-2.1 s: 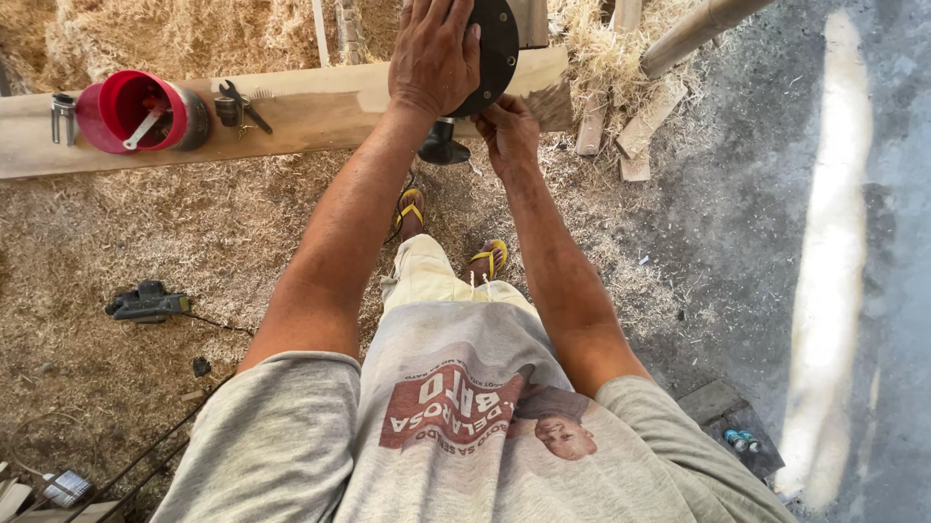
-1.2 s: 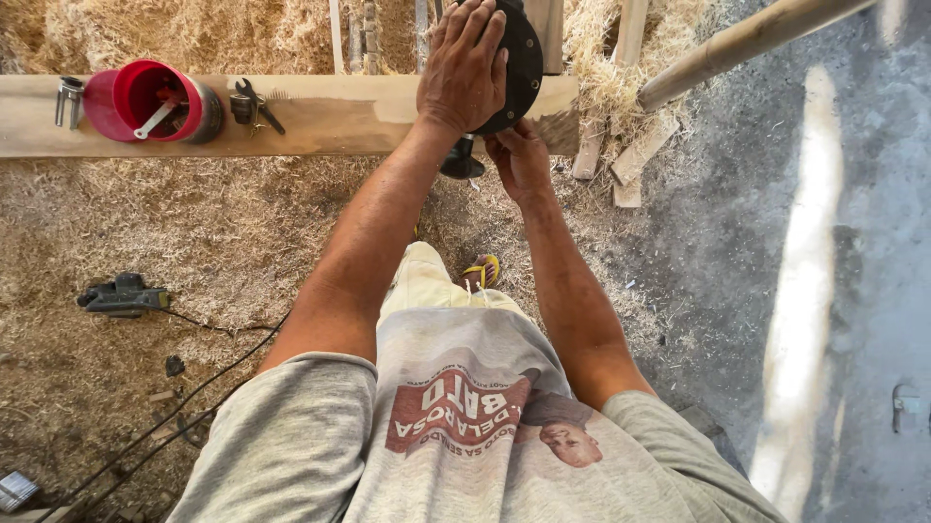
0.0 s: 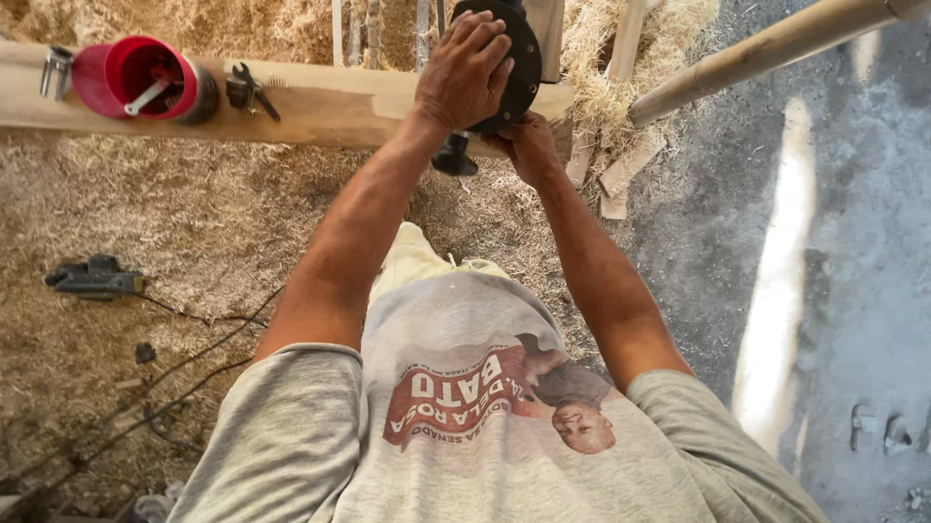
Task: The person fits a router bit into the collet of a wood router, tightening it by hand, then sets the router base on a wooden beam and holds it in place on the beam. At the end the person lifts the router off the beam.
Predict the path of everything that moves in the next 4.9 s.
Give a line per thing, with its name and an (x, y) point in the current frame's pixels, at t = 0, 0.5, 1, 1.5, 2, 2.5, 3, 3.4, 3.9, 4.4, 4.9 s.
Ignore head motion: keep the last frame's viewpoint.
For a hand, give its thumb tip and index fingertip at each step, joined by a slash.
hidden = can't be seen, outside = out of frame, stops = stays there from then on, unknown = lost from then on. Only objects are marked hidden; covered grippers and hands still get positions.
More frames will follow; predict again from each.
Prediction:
black wood router: (490, 73) (473, 63) (454, 60) (452, 58) (453, 59) (457, 61) (472, 60) (485, 68) (490, 73) (481, 73) (478, 73)
left hand: (509, 54)/(505, 31) (489, 168)/(487, 159) (459, 117)/(459, 109) (459, 109)/(457, 111) (465, 123)/(466, 117) (471, 119)/(471, 117) (465, 99)/(454, 88) (483, 17)/(429, 3) (546, 94)/(514, 16) (538, 83)/(505, 17) (534, 87)/(500, 22)
right hand: (487, 111)/(482, 104) (486, 118)/(480, 111) (464, 116)/(455, 107) (468, 104)/(455, 105) (472, 109)/(460, 110) (478, 107)/(469, 114) (473, 123)/(473, 133) (475, 122)/(478, 136) (482, 131)/(487, 150) (481, 124)/(493, 152) (476, 130)/(486, 148)

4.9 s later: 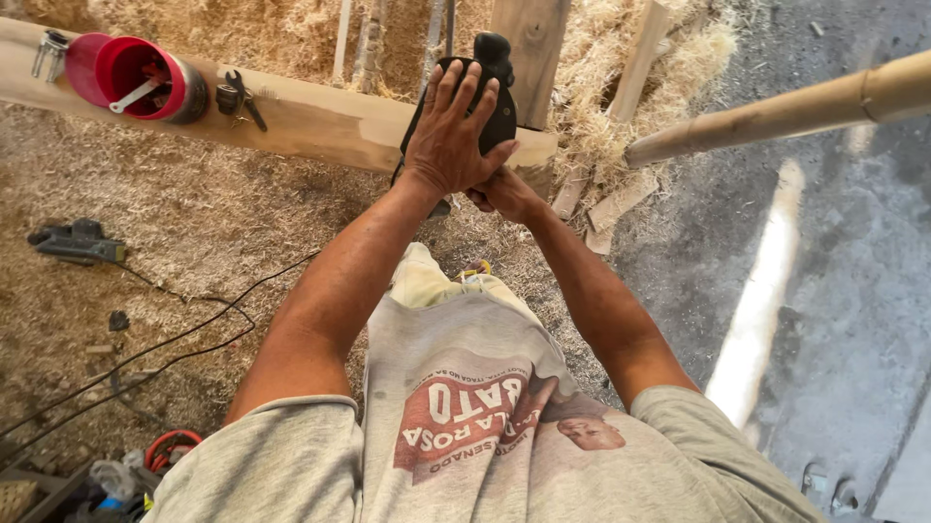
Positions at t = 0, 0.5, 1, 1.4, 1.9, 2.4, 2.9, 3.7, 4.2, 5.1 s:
black wood router: (465, 119) (465, 125) (453, 172) (464, 130) (464, 130) (464, 128) (467, 125) (472, 128) (473, 116) (480, 117)
left hand: (516, 142)/(491, 76) (510, 156)/(489, 91) (502, 197)/(494, 142) (513, 156)/(499, 97) (510, 160)/(500, 101) (513, 158)/(501, 100) (512, 154)/(503, 97) (519, 158)/(509, 100) (519, 151)/(508, 93) (467, 146)/(440, 83)
right hand: (458, 170)/(466, 189) (459, 184)/(476, 200) (461, 250)/(454, 244) (464, 200)/(458, 199) (458, 197)/(453, 180) (456, 197)/(450, 190) (460, 197)/(452, 185) (466, 194)/(463, 156) (468, 180)/(464, 147) (517, 164)/(526, 147)

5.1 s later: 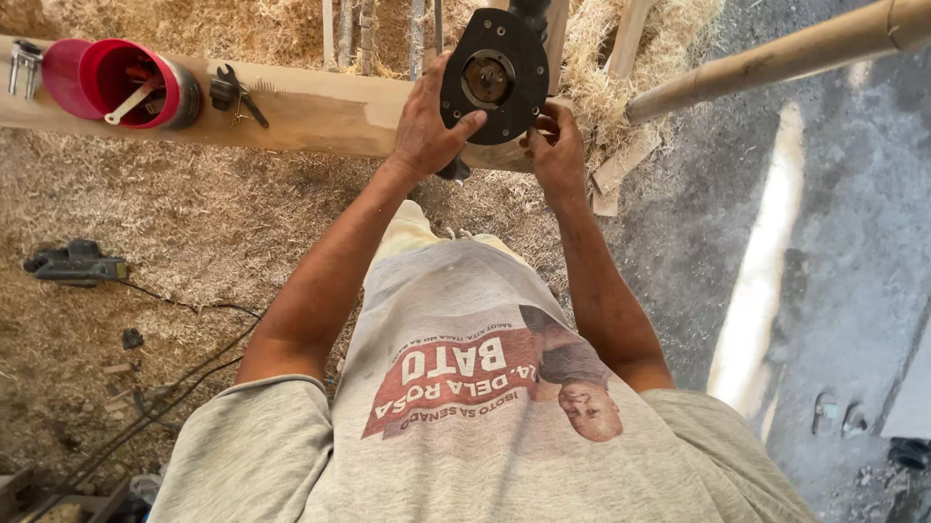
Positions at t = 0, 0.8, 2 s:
black wood router: (490, 81) (492, 84) (476, 164)
left hand: (480, 114)/(446, 49) (461, 147)/(418, 119) (445, 135)/(433, 131)
right hand: (532, 129)/(539, 110) (525, 61)/(513, 66) (542, 101)/(513, 126)

